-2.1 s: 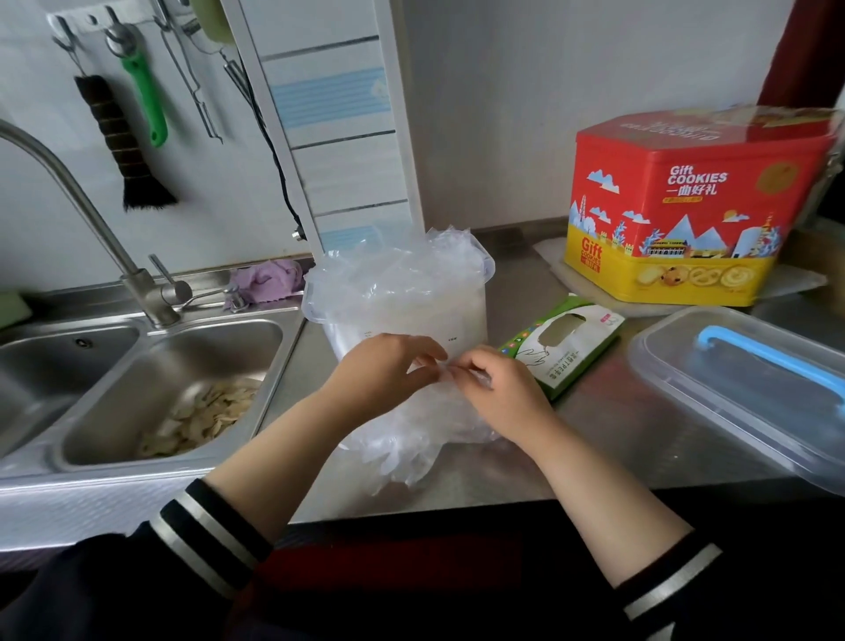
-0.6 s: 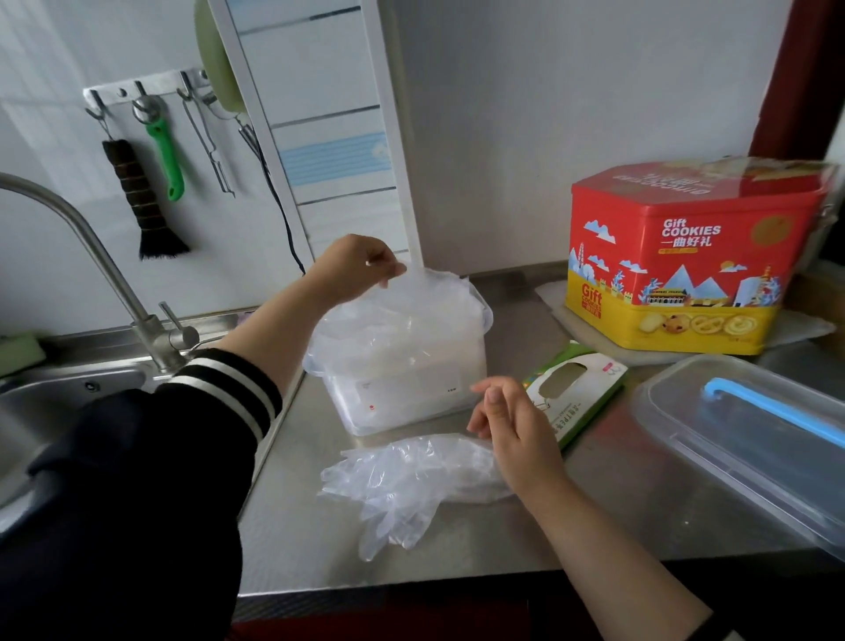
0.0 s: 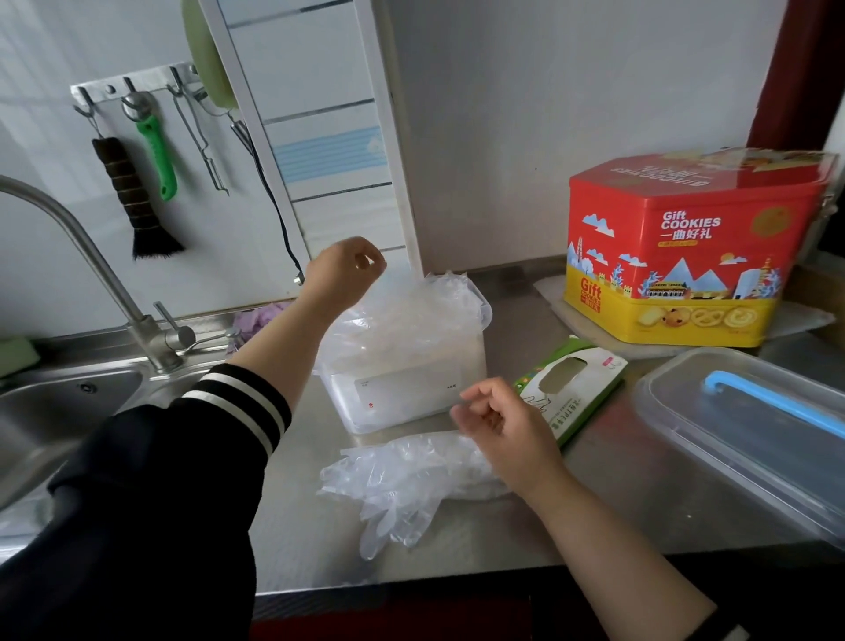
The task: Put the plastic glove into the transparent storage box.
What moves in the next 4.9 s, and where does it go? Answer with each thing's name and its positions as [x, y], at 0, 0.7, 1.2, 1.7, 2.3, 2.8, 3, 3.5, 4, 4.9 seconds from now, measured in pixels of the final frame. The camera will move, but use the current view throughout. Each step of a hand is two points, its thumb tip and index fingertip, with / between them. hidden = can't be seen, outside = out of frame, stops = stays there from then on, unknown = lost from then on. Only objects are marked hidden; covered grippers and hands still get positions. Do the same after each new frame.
clear plastic glove: hidden [419, 466] [430, 428] [436, 395] [408, 307] [411, 287] [418, 269] [421, 266] [399, 314] hidden
clear plastic glove: hidden hidden hidden hidden hidden hidden hidden [419, 339] [429, 449] [447, 353]
left hand: [379, 262]/[380, 264] [446, 429]/[438, 419] [430, 358]/[427, 385] [433, 342]/[436, 365] [395, 244]/[401, 267] [401, 218]/[410, 242] [394, 191]/[403, 222] [378, 227]/[388, 254] [402, 276]/[393, 279] [421, 292]/[426, 295]
right hand: [448, 405]/[461, 402] [452, 407]/[474, 434] [470, 390]/[477, 410] [499, 375]/[484, 402] [491, 374]/[483, 414] [484, 373]/[491, 363] [473, 334]/[494, 305] [447, 344]/[439, 352] [454, 403]/[458, 424] [477, 332]/[466, 337]

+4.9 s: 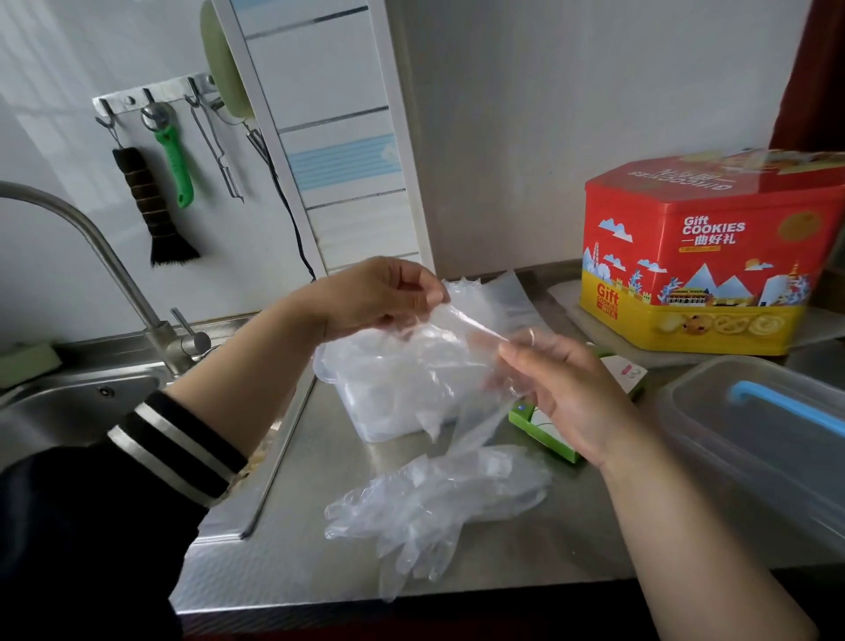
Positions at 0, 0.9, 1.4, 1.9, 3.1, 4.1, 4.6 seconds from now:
clear plastic glove: [462, 363] [411, 319] hidden hidden hidden hidden hidden
clear plastic glove: hidden hidden hidden [440, 478] [434, 412] [446, 401] [438, 372]
left hand: [436, 303]/[441, 305] [413, 273]/[407, 257] [469, 350]/[465, 348] [446, 441]/[445, 422] [437, 345]/[424, 352] [445, 351]/[436, 355] [434, 323]/[437, 312]
right hand: [495, 345]/[483, 350] [482, 403]/[489, 417] [441, 467]/[457, 449] [466, 416]/[483, 444] [476, 427]/[492, 427] [470, 411]/[490, 368] [495, 394]/[490, 404]

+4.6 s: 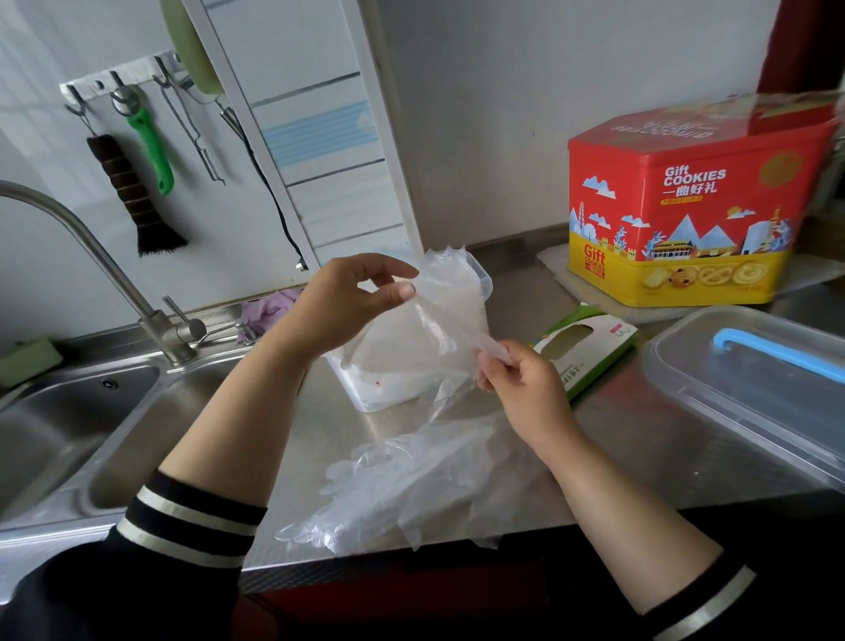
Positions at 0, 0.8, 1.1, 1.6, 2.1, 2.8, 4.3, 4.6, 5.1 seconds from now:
clear plastic glove: [422, 337] [433, 335] [408, 340] [355, 268] [396, 287] [391, 299] hidden hidden hidden
clear plastic glove: hidden hidden hidden hidden hidden hidden [453, 412] [428, 346] [396, 309]
left hand: [415, 288]/[417, 277] [413, 288]/[398, 308] [399, 297]/[390, 320] [270, 217]/[272, 213] [377, 309]/[373, 276] [341, 285]/[352, 275] [417, 402]/[404, 370] [377, 380]/[362, 362] [438, 420]/[423, 404]
right hand: [481, 356]/[476, 366] [499, 310]/[505, 304] [444, 294]/[443, 286] [416, 203]/[424, 223] [425, 266]/[428, 217] [426, 284]/[429, 277] [422, 387]/[432, 379] [402, 308]/[396, 305] [400, 293]/[398, 286]

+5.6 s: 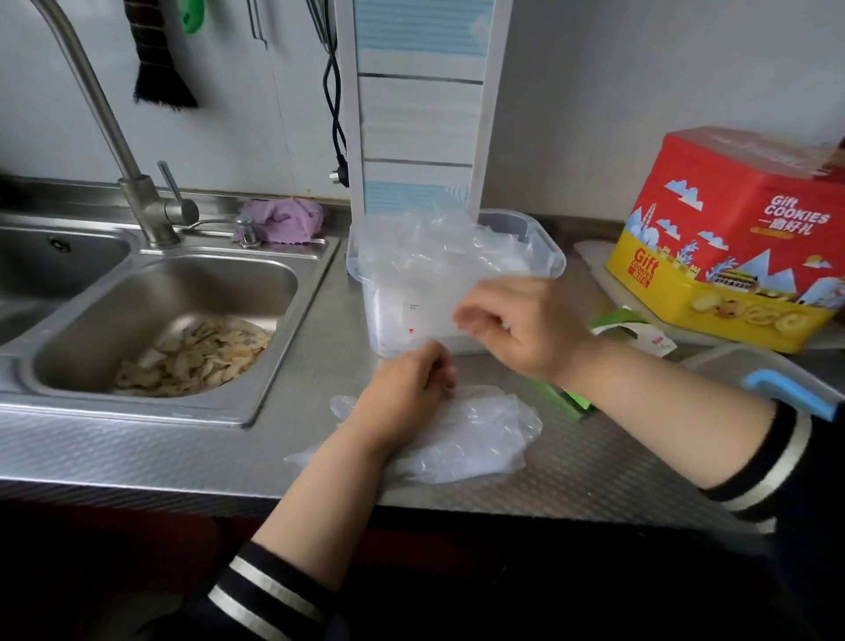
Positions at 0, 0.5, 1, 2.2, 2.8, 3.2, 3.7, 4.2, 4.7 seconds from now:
clear plastic glove: hidden [461, 417] [487, 401] [423, 242] hidden hidden hidden hidden hidden
clear plastic glove: hidden hidden hidden hidden [459, 378] [470, 239] [442, 248] [424, 246] hidden
clear plastic glove: hidden hidden hidden hidden hidden hidden [474, 404] [446, 391] [440, 375]
left hand: [443, 371]/[445, 373] [467, 382]/[453, 376] [467, 372]/[453, 358] [458, 356]/[456, 360] [470, 362]/[448, 353] [447, 340]/[436, 352] [474, 404]/[462, 379] [457, 357]/[462, 370] [456, 342]/[465, 367]
right hand: [450, 310]/[459, 318] [473, 368]/[475, 374] [467, 342]/[473, 345] [467, 218]/[469, 253] [467, 320]/[471, 327] [515, 148]/[507, 168] [513, 228]/[509, 204] [465, 194]/[470, 190] [448, 333]/[448, 336]

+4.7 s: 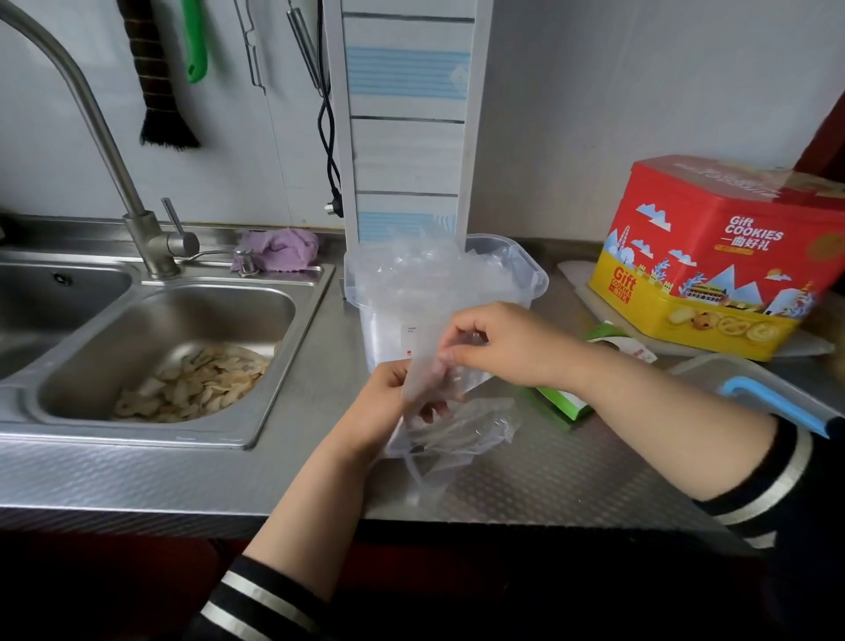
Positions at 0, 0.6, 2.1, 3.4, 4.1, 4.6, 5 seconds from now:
clear plastic glove: [433, 390] [449, 262] [444, 284] hidden hidden hidden hidden
clear plastic glove: [456, 443] [456, 443] [456, 443] [480, 305] [434, 262] [437, 269] [437, 269]
left hand: [447, 358]/[457, 382] [407, 228]/[419, 244] [465, 406]/[451, 384] [443, 289]/[430, 294] [386, 246]/[383, 231] [415, 322]/[389, 295] [400, 316]/[378, 303]
right hand: [439, 350]/[439, 352] [482, 218]/[489, 240] [484, 336]/[485, 329] [523, 233]/[516, 254] [498, 244]/[496, 224] [486, 313]/[482, 291] [440, 314]/[436, 294]

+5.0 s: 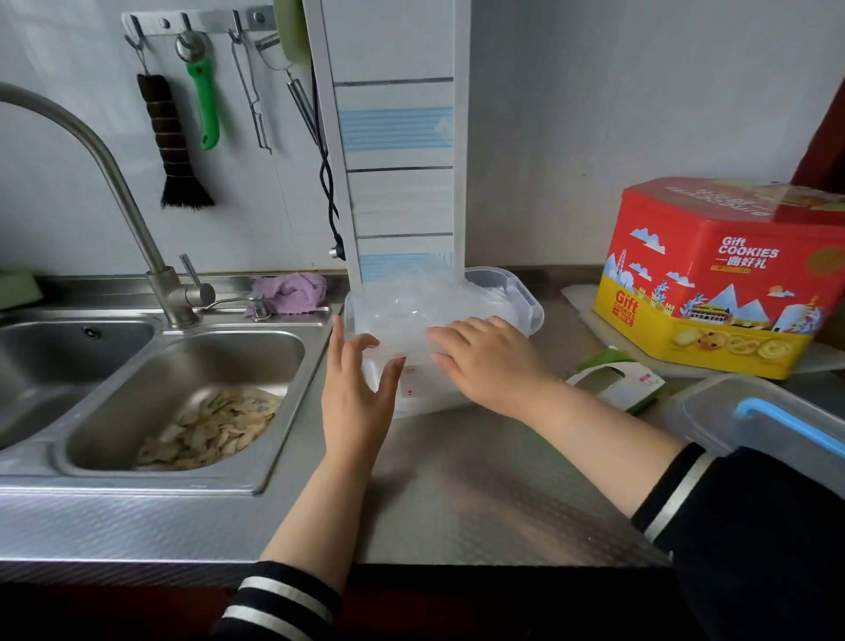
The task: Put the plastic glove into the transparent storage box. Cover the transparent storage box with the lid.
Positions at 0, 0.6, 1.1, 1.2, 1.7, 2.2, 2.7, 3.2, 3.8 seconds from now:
clear lid with blue handle: [768, 423] [768, 423] [768, 423] [768, 423] [841, 517] outside [549, 304] [449, 304] [439, 309]
left hand: [399, 355]/[377, 344] [391, 357]/[362, 329] [425, 360]/[402, 322] [533, 376]/[542, 339] [708, 463]/[667, 412] [749, 399]/[747, 395] [437, 305]/[410, 279] [363, 317]/[361, 322] [344, 296]/[351, 298]
right hand: [436, 352]/[433, 332] [625, 399]/[650, 370] [688, 452]/[702, 426] [688, 457]/[703, 432] [779, 468]/[813, 450] outside [597, 317]/[642, 294] [491, 275]/[521, 260] [470, 321]/[506, 277]

